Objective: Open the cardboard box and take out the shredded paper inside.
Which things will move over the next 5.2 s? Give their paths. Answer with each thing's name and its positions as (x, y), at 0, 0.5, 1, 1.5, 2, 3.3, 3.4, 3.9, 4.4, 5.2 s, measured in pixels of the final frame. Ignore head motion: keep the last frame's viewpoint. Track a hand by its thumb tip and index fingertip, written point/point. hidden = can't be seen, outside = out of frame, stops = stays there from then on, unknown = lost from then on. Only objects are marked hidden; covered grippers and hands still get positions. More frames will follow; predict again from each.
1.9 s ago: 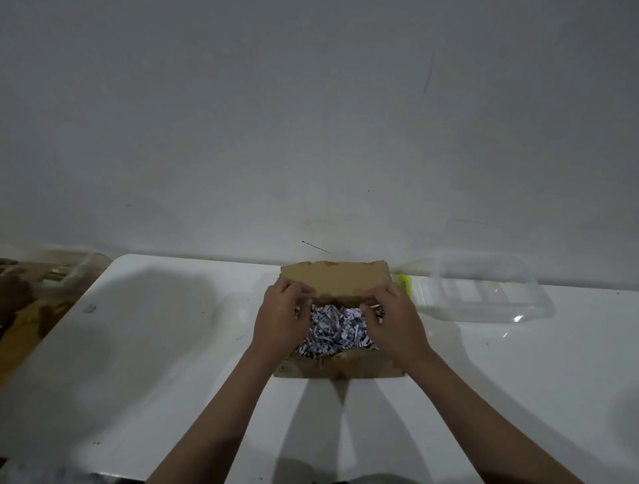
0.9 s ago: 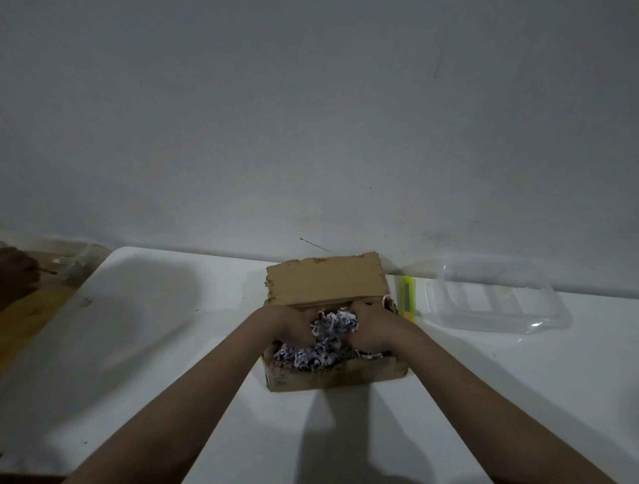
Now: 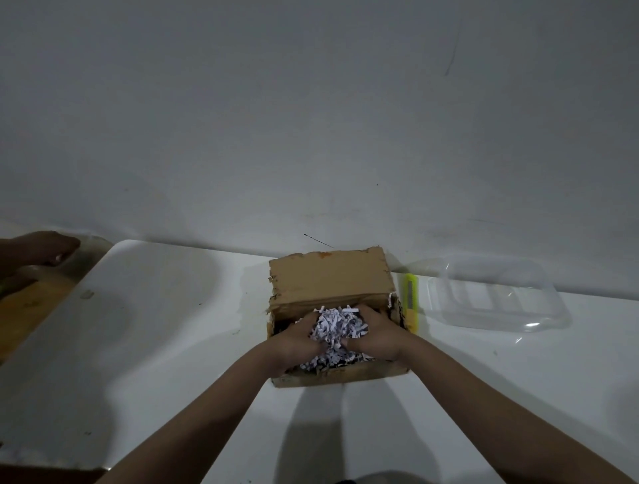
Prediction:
bunch of white shredded paper: (335, 337) (336, 337) (336, 337) (334, 336) (334, 340) (354, 284) (373, 280) (516, 342) (520, 387) (547, 392)
left hand: (333, 344)/(327, 310) (328, 352)/(329, 315) (329, 366)/(328, 315) (325, 371)/(329, 319) (324, 377)/(328, 319) (335, 326)/(344, 269) (355, 321)/(362, 264) (512, 389)/(506, 325) (559, 446)/(521, 364) (379, 340)/(370, 319)
right hand: (335, 339)/(345, 308) (340, 339)/(345, 314) (341, 345)/(344, 322) (340, 357)/(340, 316) (339, 367)/(338, 322) (362, 315)/(363, 270) (380, 315)/(382, 268) (545, 390)/(543, 336) (580, 447)/(545, 383) (436, 356)/(427, 333)

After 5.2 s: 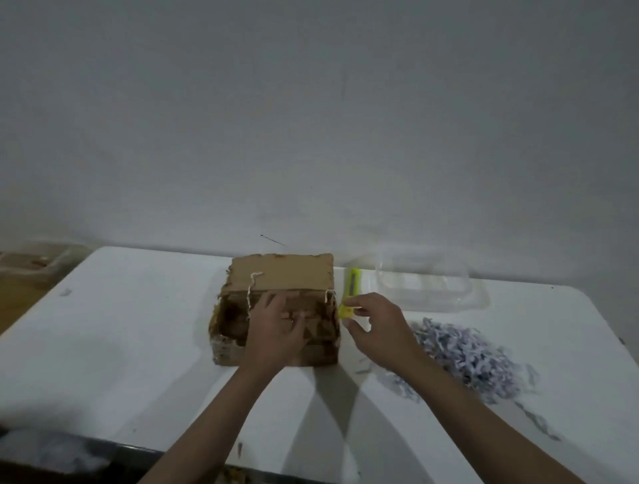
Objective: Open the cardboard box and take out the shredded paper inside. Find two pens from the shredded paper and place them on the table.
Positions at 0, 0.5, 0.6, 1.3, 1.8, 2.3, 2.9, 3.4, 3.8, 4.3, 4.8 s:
brown cardboard box: (277, 310) (273, 322) (272, 324) (265, 313) (264, 315) (265, 316) (265, 318) (262, 316) (267, 328) (260, 338) (259, 336)
left hand: (302, 310)/(298, 295) (237, 333)/(223, 279) (235, 334)/(221, 279) (235, 336)/(221, 280) (236, 336)/(222, 280) (232, 340)/(228, 277) (233, 350)/(228, 281) (234, 348)/(229, 281) (241, 344)/(246, 286) (237, 344)/(253, 322) (255, 358)/(261, 338)
right hand: (346, 320)/(342, 303) (242, 299)/(240, 278) (244, 297)/(243, 284) (289, 321)/(287, 319) (289, 309)/(288, 325) (381, 312)/(379, 312) (319, 310)/(323, 288) (367, 316)/(361, 309) (331, 337)/(325, 329) (320, 330)/(318, 317) (322, 354)/(315, 346)

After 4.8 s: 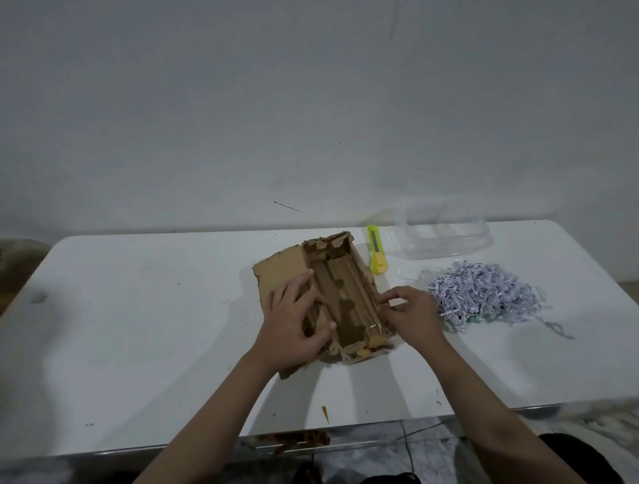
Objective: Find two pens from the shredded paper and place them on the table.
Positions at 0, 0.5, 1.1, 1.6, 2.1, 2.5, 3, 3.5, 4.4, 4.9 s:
brown cardboard box: (327, 301) (327, 302) (327, 304) (331, 299) (328, 298) (323, 296) (314, 291) (303, 288) stops
left hand: (331, 323)/(328, 304) (335, 324)/(326, 305) (334, 324)/(325, 305) (343, 321)/(328, 282) (313, 308)/(318, 249) (355, 348)/(313, 271) (298, 328)/(293, 259) (441, 292)/(427, 255) (463, 307)/(470, 285) (447, 311)/(448, 290)
right hand: (382, 309)/(377, 302) (374, 314)/(361, 305) (371, 319)/(368, 314) (433, 270)/(433, 268) (408, 274)/(411, 271) (366, 292)/(370, 264) (353, 298)/(365, 272) (467, 280)/(463, 267) (563, 306)/(546, 292) (480, 318)/(469, 310)

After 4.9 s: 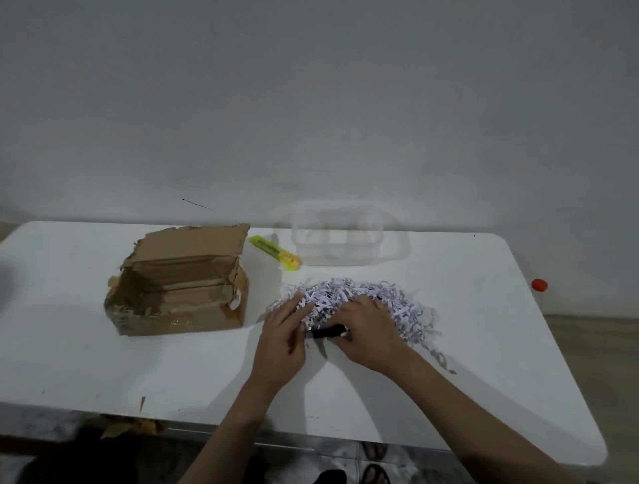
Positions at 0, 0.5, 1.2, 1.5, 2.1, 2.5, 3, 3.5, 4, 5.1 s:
bunch of white shredded paper: (349, 307) (349, 307) (349, 307) (349, 307) (352, 323) (355, 330) stops
black pen in green wrap: (330, 331) (347, 326) (460, 293) stops
brown pen in green wrap: hidden hidden hidden hidden (351, 294) (351, 294) (348, 288) (359, 272) (396, 245) hidden
left hand: (299, 322)/(311, 301) (299, 323)/(310, 300) (302, 324)/(311, 302) (299, 325)/(308, 294) (348, 317)/(356, 300) (340, 327)/(343, 320) (332, 312)/(330, 289) (324, 322)/(323, 303) (324, 322)/(321, 304) (318, 320)/(312, 293)
right hand: (330, 334)/(325, 324) (337, 321)/(343, 310) (452, 271)/(455, 268) (457, 265)/(464, 262) (370, 331)/(366, 323) (373, 287)/(374, 286) (346, 297)/(345, 282) (351, 284)/(355, 263) (398, 247)/(412, 221) (450, 285)/(458, 267)

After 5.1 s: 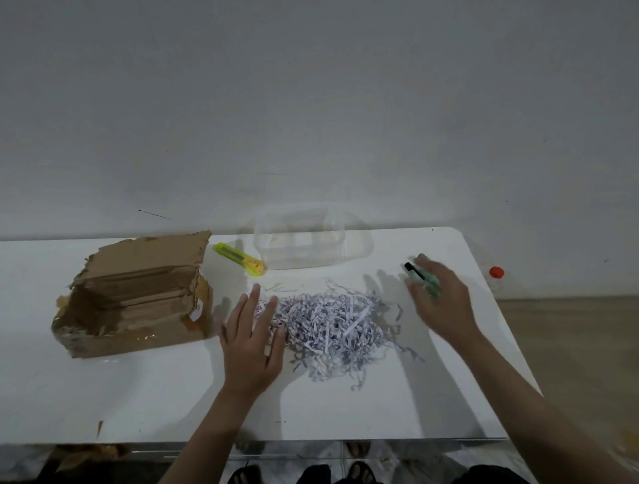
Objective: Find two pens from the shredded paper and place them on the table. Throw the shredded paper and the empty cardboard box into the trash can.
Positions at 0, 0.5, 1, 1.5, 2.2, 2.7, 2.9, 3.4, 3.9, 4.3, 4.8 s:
bunch of white shredded paper: (329, 330) (317, 330) (319, 333) (341, 318) (501, 443) outside outside outside stops
left hand: (281, 323)/(275, 297) (273, 305)/(251, 276) (296, 302)/(306, 299) (324, 299)/(336, 289) (486, 426)/(510, 436) outside outside outside outside (200, 450)/(206, 432) (68, 339)/(32, 325)
right hand: (408, 279)/(415, 261) (335, 331)/(362, 278) (305, 312)/(323, 288) (347, 295)/(337, 285) (544, 477)/(524, 449) outside outside outside outside (296, 425)/(305, 405) (177, 334)/(194, 310)

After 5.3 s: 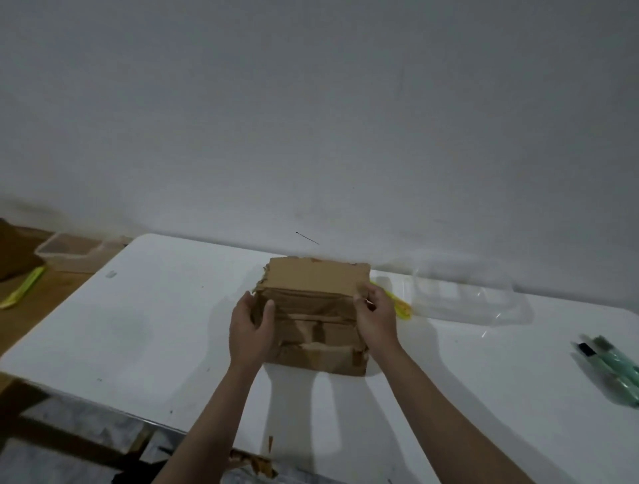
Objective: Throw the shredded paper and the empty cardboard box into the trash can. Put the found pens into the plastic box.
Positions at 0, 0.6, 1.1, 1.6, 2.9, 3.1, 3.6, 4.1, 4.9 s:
brown cardboard box: (315, 316) (317, 328) (324, 324) (361, 339) outside outside outside outside hidden
left hand: (269, 300)/(251, 292) (249, 302)/(252, 288) (260, 320)/(257, 297) (226, 334)/(213, 315) outside outside outside outside (559, 460)/(568, 444)
right hand: (356, 294)/(361, 280) (356, 308)/(351, 295) (328, 337)/(347, 298) (360, 365)/(387, 326) unknown

